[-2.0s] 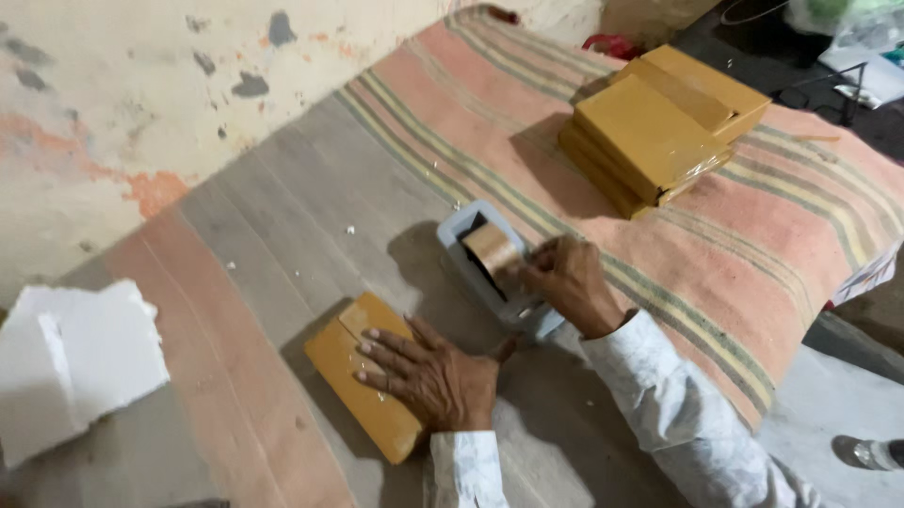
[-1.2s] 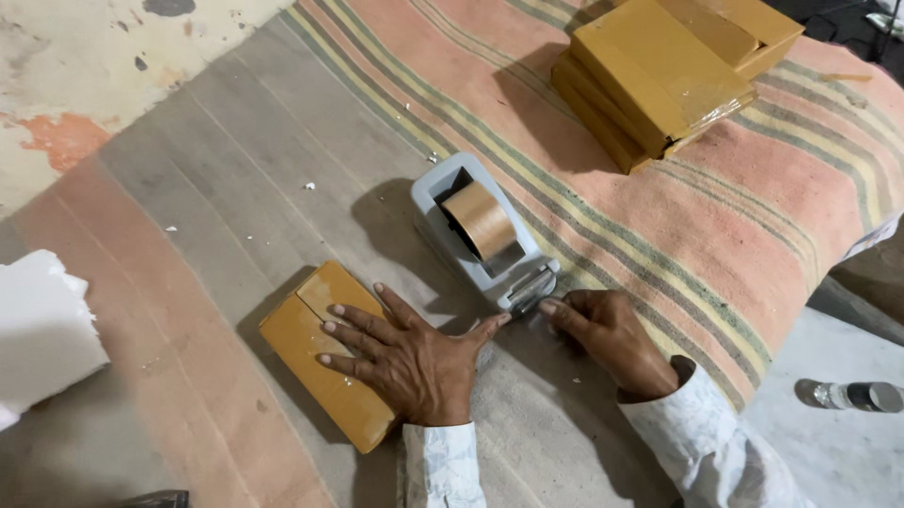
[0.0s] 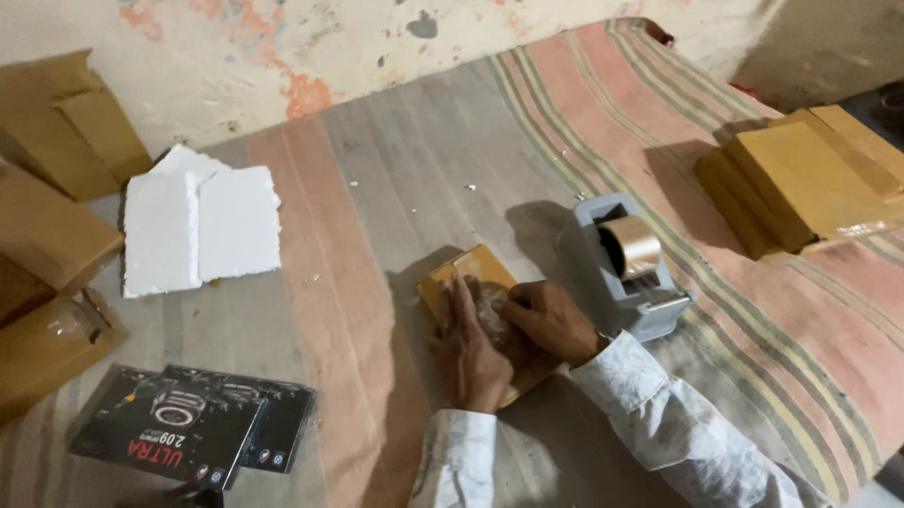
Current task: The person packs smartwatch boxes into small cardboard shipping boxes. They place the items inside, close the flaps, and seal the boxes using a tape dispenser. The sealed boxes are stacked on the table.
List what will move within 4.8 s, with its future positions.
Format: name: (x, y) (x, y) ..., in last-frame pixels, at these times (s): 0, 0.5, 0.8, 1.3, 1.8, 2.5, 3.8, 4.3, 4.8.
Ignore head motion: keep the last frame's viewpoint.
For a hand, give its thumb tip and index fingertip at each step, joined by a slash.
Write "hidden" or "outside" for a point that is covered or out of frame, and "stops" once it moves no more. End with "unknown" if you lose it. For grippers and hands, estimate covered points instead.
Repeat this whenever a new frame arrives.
small brown cardboard box with a center seam: (487, 322) (470, 319) (474, 317) (480, 319) (485, 319) (499, 358) (467, 298) (486, 355) (504, 356)
left hand: (489, 357)/(452, 275) (518, 331)/(448, 278) (475, 341)/(468, 284) (534, 368)/(459, 283) (463, 316)/(401, 273) (475, 334)/(431, 311) (412, 310)/(392, 289) (419, 325)/(423, 338) (415, 305)/(419, 301)
right hand: (501, 306)/(511, 319) (479, 307)/(522, 299) (499, 328)/(555, 333) (542, 372)/(590, 363) (435, 302)/(450, 248) (540, 429)/(489, 361) (527, 244)/(533, 236) (532, 348)/(540, 330) (431, 352)/(450, 329)

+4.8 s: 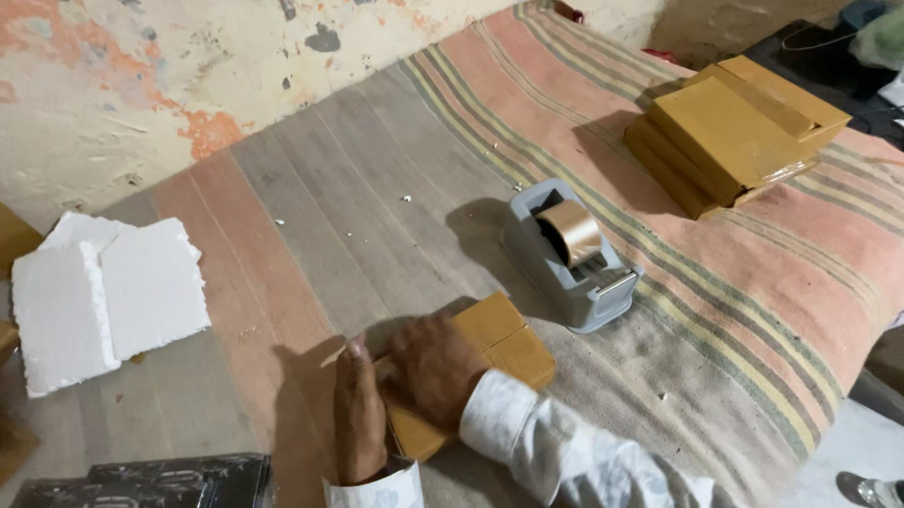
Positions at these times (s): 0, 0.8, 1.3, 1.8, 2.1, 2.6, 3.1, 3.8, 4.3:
small brown cardboard box with a center seam: (463, 375) (427, 342) (409, 331) (439, 350) (434, 345) (434, 355) (434, 353) (401, 340) (674, 143)
left hand: (354, 344)/(364, 334) (443, 379)/(371, 315) (399, 345)/(338, 323) (431, 326)/(385, 326) (416, 322)/(393, 324) (399, 328)/(379, 326) (387, 336)/(360, 325) (292, 371)/(303, 331) (317, 355)/(329, 349)
right hand: (384, 389)/(403, 357) (463, 399)/(460, 311) (429, 333)/(457, 264) (455, 292)/(473, 281) (434, 307)/(461, 280) (437, 301)/(454, 282) (460, 359)/(458, 252) (487, 301)/(466, 274) (772, 167)/(730, 155)

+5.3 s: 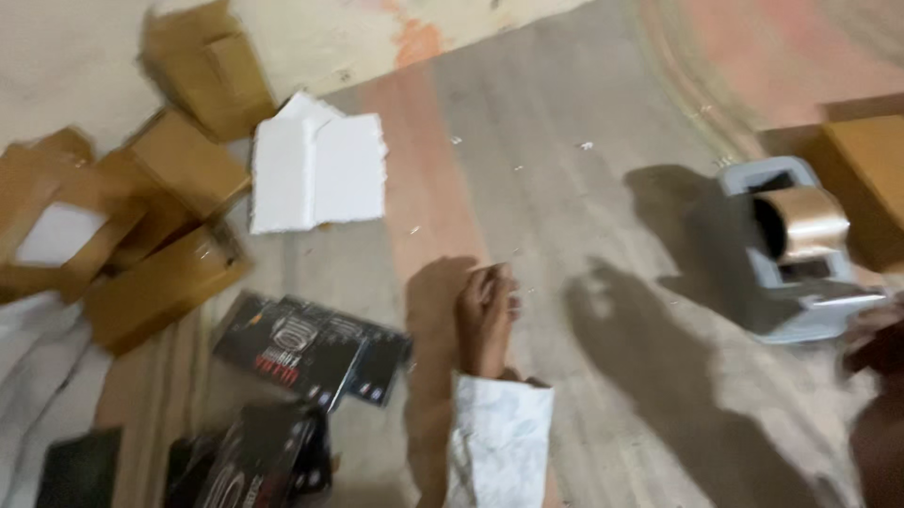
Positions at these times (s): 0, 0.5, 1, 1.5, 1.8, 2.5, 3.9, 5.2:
flat brown cardboard box with an end flap: (167, 288) (167, 288) (167, 288) (187, 265) (215, 255) (497, 302) (550, 307) (563, 283)
open cardboard box with a white label: (59, 226) (59, 226) (59, 226) (59, 226) (59, 226) (49, 199) (557, 136) (557, 136)
black Ultra smartwatch box: (287, 349) (287, 349) (287, 349) (287, 349) (287, 349) (287, 349) (300, 337) (456, 326)
black Ultra smartwatch box: (257, 459) (257, 459) (257, 459) (257, 459) (257, 459) (257, 459) (257, 459) (361, 364)
left hand: (506, 275)/(512, 276) (522, 317)/(498, 319) (400, 287)/(411, 313) (248, 248)/(228, 249) (253, 243)/(224, 237) (121, 234)/(59, 205) (346, 322)/(271, 318) (389, 419)/(313, 392)

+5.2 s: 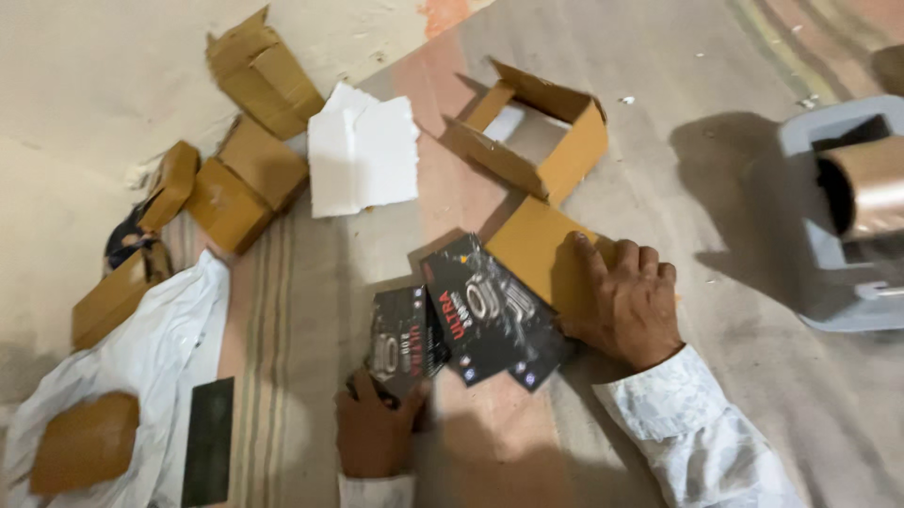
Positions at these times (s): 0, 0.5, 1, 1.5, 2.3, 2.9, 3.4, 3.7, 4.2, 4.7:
flat brown cardboard box with an end flap: (562, 265) (577, 266) (590, 270) (667, 182) (667, 182) (512, 277) (666, 295) (628, 303) (613, 309) (540, 289)
black Ultra smartwatch box: (473, 308) (473, 308) (480, 244) (504, 246) (650, 237) (683, 211) (687, 212) (687, 212) (687, 212) (627, 271)
black Ultra smartwatch box: (400, 341) (426, 340) (401, 335) stops
left hand: (422, 393)/(359, 366) (444, 386)/(424, 404) (522, 260)/(437, 219) (480, 240)/(478, 228) (634, 311)/(645, 273) (438, 258)/(429, 247) (592, 259)/(568, 259) (550, 262)/(552, 267) (541, 273)/(543, 253) (450, 259)/(454, 225)
right hand: (570, 327)/(584, 234) (579, 326)/(596, 243) (628, 252)/(635, 240) (570, 340)/(564, 240) (828, 191)/(777, 173) (783, 185)/(798, 171) (651, 279)/(663, 225) (703, 248)/(678, 216) (691, 246)/(671, 229) (650, 293)/(725, 209)

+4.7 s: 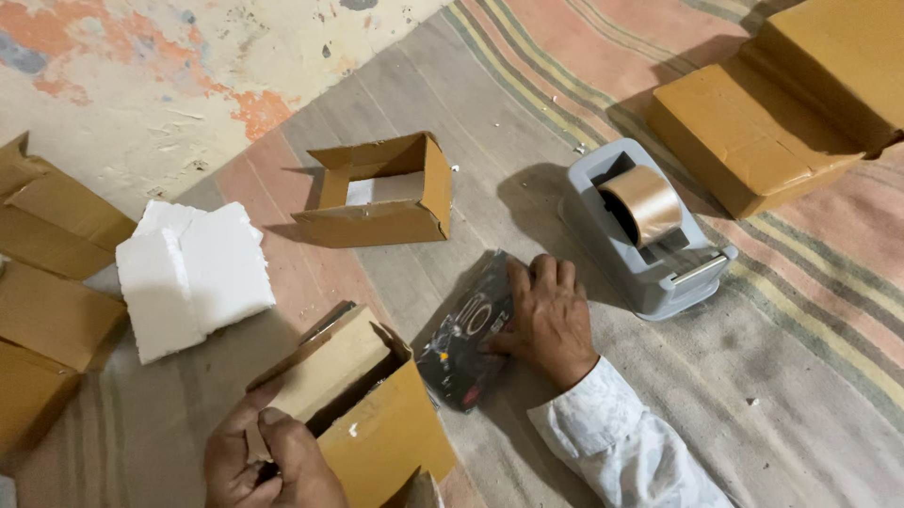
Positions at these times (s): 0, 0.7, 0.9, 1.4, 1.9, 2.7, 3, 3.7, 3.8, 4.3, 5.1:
flat brown cardboard box with an end flap: (364, 416) (388, 404) (397, 412) (408, 417) (428, 407) (475, 343) (473, 363) (491, 370) (491, 371) (506, 409) (509, 404)
black Ultra smartwatch box: (470, 332) (562, 249) (523, 288) (489, 337) (437, 386) (470, 325) (462, 351) hidden hidden hidden hidden
left hand: (288, 390)/(285, 351) (332, 368)/(332, 347) (350, 362)/(350, 346) (404, 389)/(378, 347) (410, 378)/(393, 348) (422, 354)/(441, 310) (422, 347)/(375, 320) (442, 341)/(453, 329) (452, 349)/(457, 331) (476, 322)/(474, 297) (724, 416)/(707, 385)
right hand: (494, 345)/(523, 260) (657, 241)/(647, 230) (646, 252)/(630, 242) (605, 297)/(602, 246) (467, 442)/(442, 383) (521, 344)/(503, 323) (517, 319)/(516, 279) (518, 323)/(496, 321) (526, 333)/(498, 324) (507, 300)/(510, 297) (729, 226)/(740, 228)

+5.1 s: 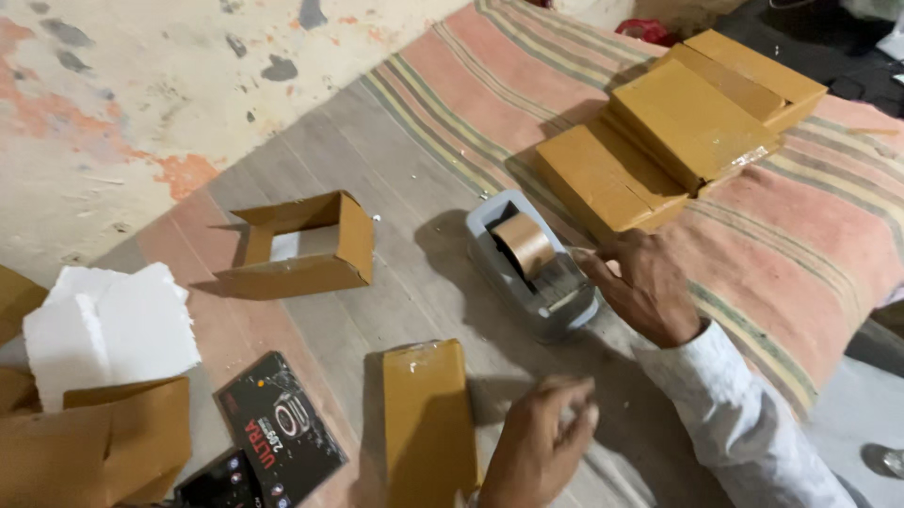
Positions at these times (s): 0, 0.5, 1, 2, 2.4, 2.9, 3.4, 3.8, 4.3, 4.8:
flat brown cardboard box with an end flap: (429, 426) (429, 426) (429, 426) (436, 447) (473, 473) (460, 484) (477, 486) (493, 495) (513, 502) outside
strip of clear tape: hidden (566, 263) (590, 322) (506, 393) (418, 388) (414, 404) (439, 406) (471, 424) (493, 470) outside
left hand: (585, 409)/(579, 387) (571, 349)/(580, 314) (561, 338)/(572, 317) (421, 403)/(386, 365) (385, 401)/(390, 400) (348, 407)/(391, 405) (431, 411)/(417, 414) (456, 418)/(442, 424) (497, 474)/(467, 435) (503, 500)/(497, 500)
right hand: (582, 259)/(596, 259) (576, 256)/(595, 260) (597, 314)/(603, 326) (520, 403)/(517, 424) (437, 391)/(446, 401) (431, 404)/(435, 416) (457, 403)/(462, 399) (491, 411)/(482, 419) (527, 489)/(528, 496) outside

